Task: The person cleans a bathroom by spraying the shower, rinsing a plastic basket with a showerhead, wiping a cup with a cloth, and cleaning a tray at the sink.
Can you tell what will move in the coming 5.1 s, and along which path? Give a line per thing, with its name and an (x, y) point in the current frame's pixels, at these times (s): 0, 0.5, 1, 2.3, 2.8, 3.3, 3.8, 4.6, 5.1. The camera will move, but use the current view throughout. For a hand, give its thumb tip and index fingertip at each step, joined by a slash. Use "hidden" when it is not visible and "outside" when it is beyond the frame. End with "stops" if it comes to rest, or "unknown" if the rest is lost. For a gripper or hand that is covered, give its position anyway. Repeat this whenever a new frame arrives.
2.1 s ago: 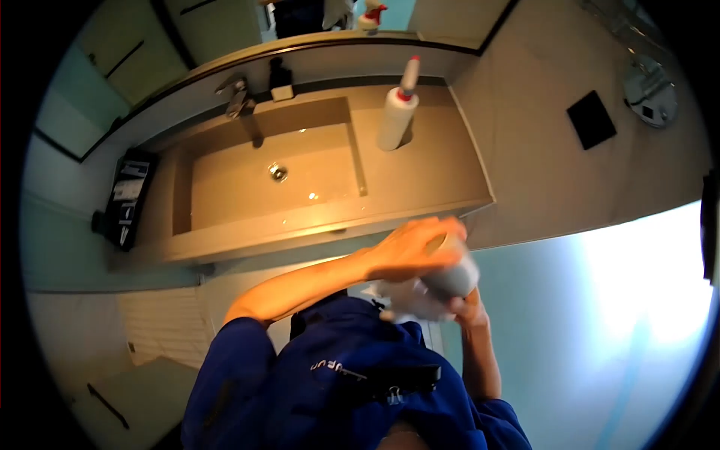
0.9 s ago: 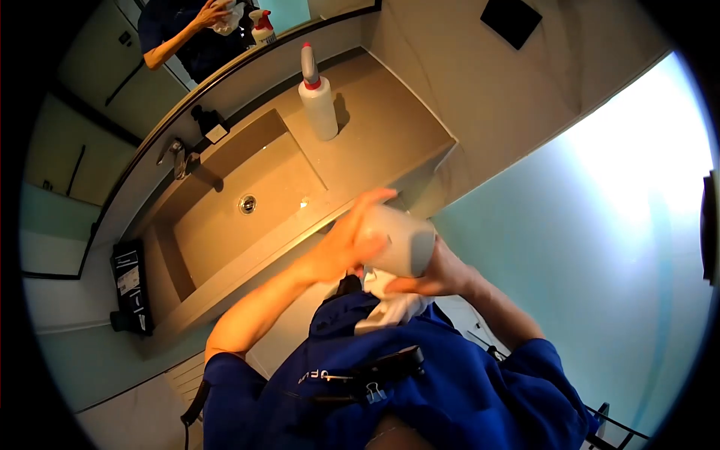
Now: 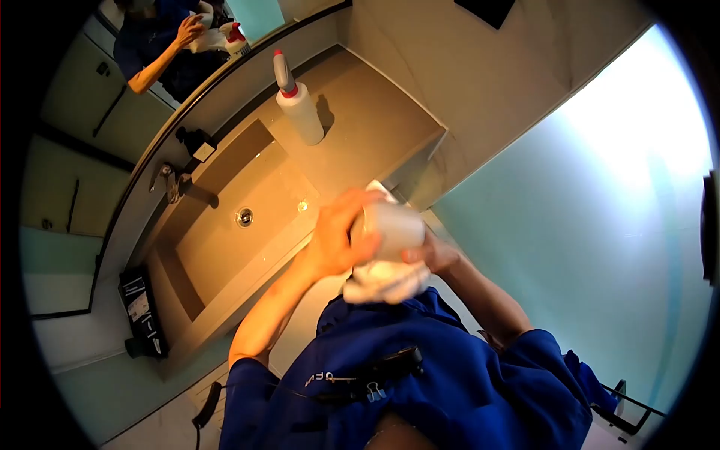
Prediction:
beige cup: (391, 231) (383, 228) (394, 211) (399, 92) stops
white cloth: (386, 280) (402, 288) (379, 254) (395, 199) (411, 201) (394, 172) (388, 261) (482, 373) (490, 390)
white spray bottle with red nozzle: (300, 108) (300, 108) (300, 108) (296, 95) (361, 41) (355, 36) (384, 44) (486, 430) (523, 407)
left hand: (375, 215)/(377, 189) (364, 198)/(384, 201) (358, 214)/(390, 180) (318, 111)/(288, 105) (376, 64)/(356, 51) (402, 176)/(401, 165) (395, 244)/(392, 254) (483, 378)/(485, 367) (492, 392)/(493, 383)
right hand: (384, 263)/(375, 239) (396, 275)/(388, 244) (377, 240)/(371, 209) (401, 199)/(394, 192) (419, 200)/(414, 194) (383, 107)/(386, 96) (370, 57)/(386, 52) (485, 425)/(483, 428) (520, 407)/(520, 408)

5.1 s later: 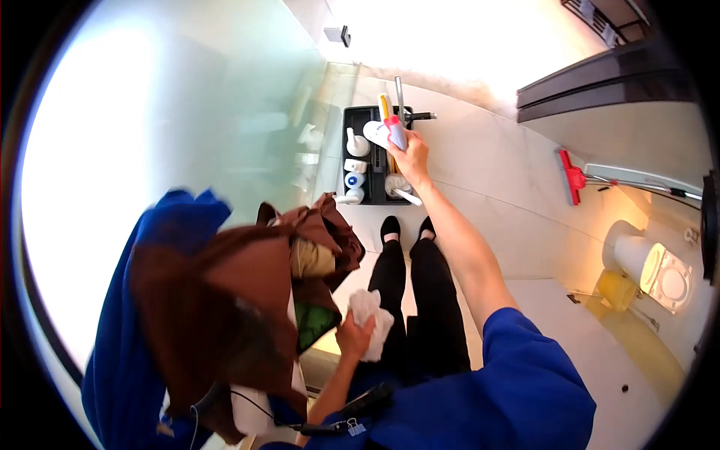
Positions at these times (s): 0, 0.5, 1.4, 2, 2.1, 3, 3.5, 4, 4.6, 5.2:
white cloth: (370, 322) (371, 299) (387, 293) (433, 402) outside hidden hidden hidden hidden hidden
white spray bottle with red nozzle: (386, 134) (357, 124) (386, 112) hidden hidden hidden hidden hidden hidden hidden
white rectangular cleaner bottle: (356, 165) (356, 165) (374, 183) (472, 384) (469, 398) outside outside outside stops
left hand: (373, 317)/(360, 312) (376, 302)/(363, 302) (392, 294)/(368, 279) (436, 408)/(435, 405) outside (438, 375)/(440, 371) outside outside outside outside
right hand: (390, 142)/(396, 132) (359, 135)/(363, 126) (377, 210)/(382, 190) (468, 394)/(478, 390) (464, 409)/(474, 406) outside outside outside stops

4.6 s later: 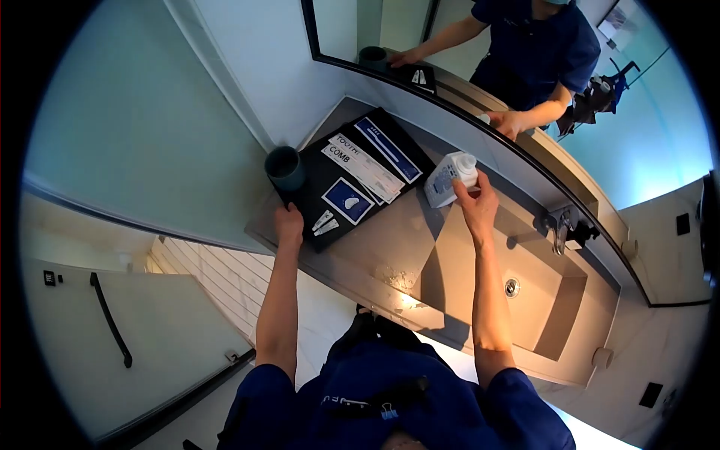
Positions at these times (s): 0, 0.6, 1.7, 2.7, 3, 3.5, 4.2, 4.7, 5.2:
black rectangular tray: (353, 178) (344, 187) (327, 239) (318, 226) (320, 229) (312, 231) (315, 224) (316, 235) (321, 232)
dark green cup: (285, 168) (256, 195) (262, 246) (279, 226) (282, 228) (331, 122) stops
bunch of blue and white toiletry packets: (366, 165) (349, 174) (328, 219) (368, 121) (376, 121) stops
pair of small white toothpaste tubes: (325, 223) (312, 248) (317, 295) (305, 281) (309, 282) (306, 280) (306, 279) (359, 112) hidden
left hand: (296, 201)/(286, 208) (276, 227)/(277, 225) (277, 281)/(278, 283) (272, 262)/(273, 263) (275, 265)/(277, 265) (273, 263)/(275, 262) (273, 261)/(275, 261) (267, 274)/(269, 273) (263, 259)/(264, 253)
right hand: (456, 182)/(469, 171) (463, 173)/(474, 165) (336, 262)/(334, 215) (366, 137)/(363, 107) (293, 225)/(284, 176) (315, 141)/(334, 108) (312, 281)/(309, 272) (360, 127)/(368, 115) (439, 172)/(462, 165)

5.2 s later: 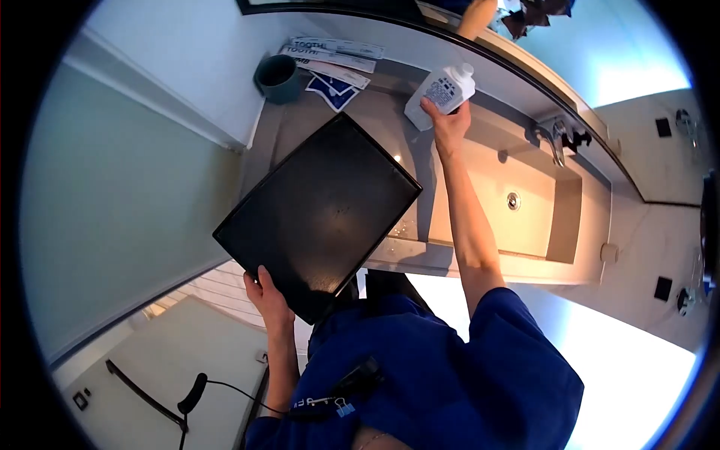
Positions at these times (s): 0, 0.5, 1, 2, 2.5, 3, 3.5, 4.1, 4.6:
white rectangular cleaner bottle: (440, 96) (531, 215) (558, 235) (571, 272) (590, 265) (609, 267) stops
black rectangular tray: (317, 214) (412, 196) (475, 200) (519, 208) (535, 225) (555, 227) (556, 212) (566, 210) (566, 223)
left hand: (263, 268)/(260, 260) (348, 226)/(338, 214) (427, 221)/(414, 214) (484, 201)/(465, 195) (503, 220)/(496, 220) (530, 223)/(525, 218) (529, 209)/(518, 204) (541, 201)/(534, 198) (548, 203)/(537, 199)
right hand: (427, 104)/(450, 92) (531, 235)/(545, 221) (559, 253)/(569, 238) (570, 288)/(580, 280) (588, 282)/(596, 275) (604, 267)/(612, 265) (582, 289)/(588, 288) (573, 291)/(576, 288) (587, 275)/(584, 271)

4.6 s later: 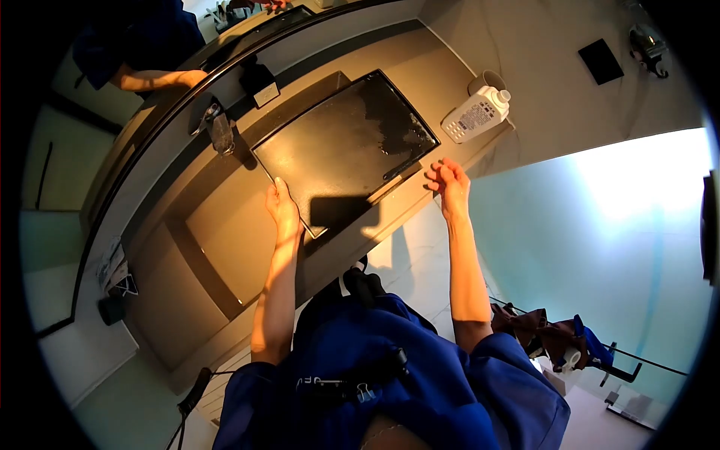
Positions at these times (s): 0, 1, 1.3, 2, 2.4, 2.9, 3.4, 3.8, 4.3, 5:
black rectangular tray: (344, 150) (358, 147) (358, 147) (361, 147) (357, 148) (350, 146) (352, 145) (350, 145) (362, 141) (357, 124)
left hand: (277, 179)/(281, 177) (252, 167)/(284, 157) (252, 165)/(286, 156) (247, 164)/(286, 159) (253, 161)/(287, 158) (251, 143)/(278, 140) (249, 147)/(276, 145) (258, 152)/(278, 149) (268, 162)/(287, 159) (266, 131)/(288, 130)
right hand: (444, 167)/(441, 161) (451, 161)/(447, 163) (451, 162)/(447, 163) (457, 160)/(453, 163) (454, 163)/(449, 165) (447, 167)/(446, 168) (454, 162)/(453, 166) (447, 161)/(445, 165) (455, 156)/(453, 158) (450, 149)/(463, 140)

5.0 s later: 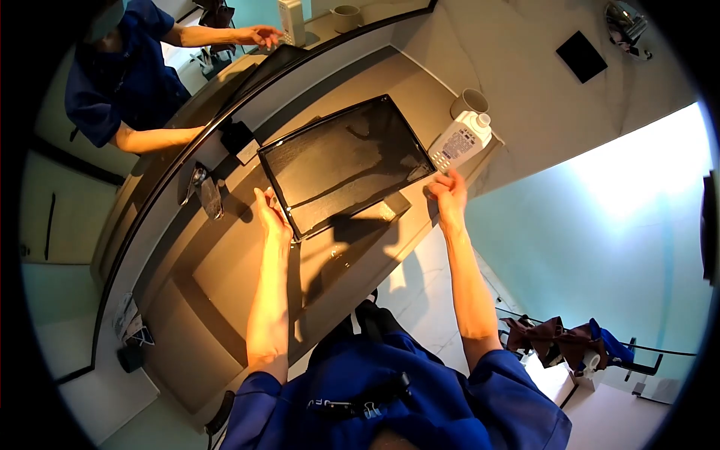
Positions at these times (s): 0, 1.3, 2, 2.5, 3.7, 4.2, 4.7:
beige cup: (469, 105) (469, 105) (481, 114) (324, 283) (146, 381) (146, 381) hidden
black rectangular tray: (344, 165) (368, 116) stops
left hand: (253, 189)/(274, 185) (381, 227)/(368, 204) (373, 261)/(355, 244) (272, 317)/(262, 303) (220, 370)/(219, 363) (492, 389)/(487, 383) (517, 342)/(526, 333)
right hand: (436, 182)/(450, 169) (483, 244)/(483, 255) (477, 106)/(510, 104) (321, 296)/(345, 247) (280, 315)/(278, 295) (475, 371)/(473, 381) (470, 360)/(471, 359)

